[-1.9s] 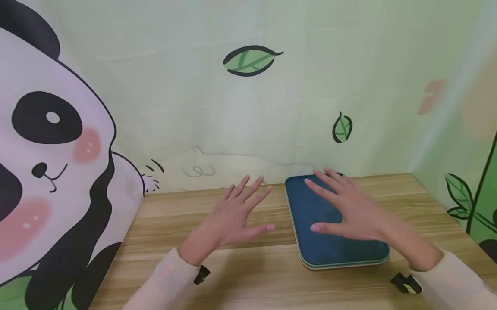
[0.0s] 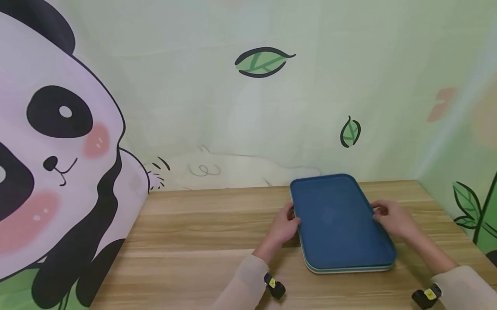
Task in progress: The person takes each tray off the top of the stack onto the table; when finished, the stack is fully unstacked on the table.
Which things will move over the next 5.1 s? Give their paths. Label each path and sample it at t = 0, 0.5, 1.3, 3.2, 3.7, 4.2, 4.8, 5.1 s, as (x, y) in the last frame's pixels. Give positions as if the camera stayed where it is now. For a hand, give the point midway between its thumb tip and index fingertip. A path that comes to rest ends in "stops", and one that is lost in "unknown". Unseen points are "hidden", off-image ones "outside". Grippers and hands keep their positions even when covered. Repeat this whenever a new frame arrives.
dark blue tray: (340, 220) (342, 218) (353, 218) (405, 218) (407, 221) stops
mint green tray: hidden (338, 226) (338, 226) (328, 227) stops
left hand: (290, 205) (291, 205) (291, 208) (281, 213) (284, 213) stops
right hand: (360, 206) (365, 209) (375, 201) (428, 206) unknown

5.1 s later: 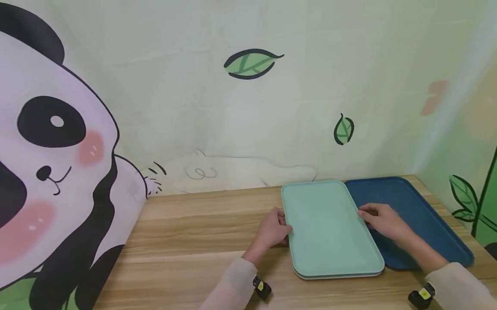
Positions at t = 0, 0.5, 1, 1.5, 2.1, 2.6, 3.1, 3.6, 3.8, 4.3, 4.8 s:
mint green tray: (330, 226) (329, 223) (329, 222) (330, 218) (282, 222) (253, 228) (246, 231) (251, 235) stops
left hand: (283, 217) (282, 212) (283, 209) (282, 205) (242, 209) (216, 216) (212, 218) (217, 223) (217, 224) (217, 225) (251, 210)

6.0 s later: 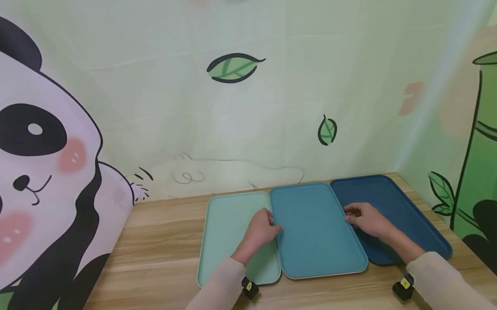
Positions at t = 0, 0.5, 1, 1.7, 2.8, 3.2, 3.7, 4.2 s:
teal blue tray: (316, 229) (317, 229) (317, 227) (311, 223) (197, 227) (172, 238) (161, 247) hidden
left hand: (272, 216) (271, 219) (272, 216) (269, 208) (168, 221) (147, 230) (134, 235) unknown

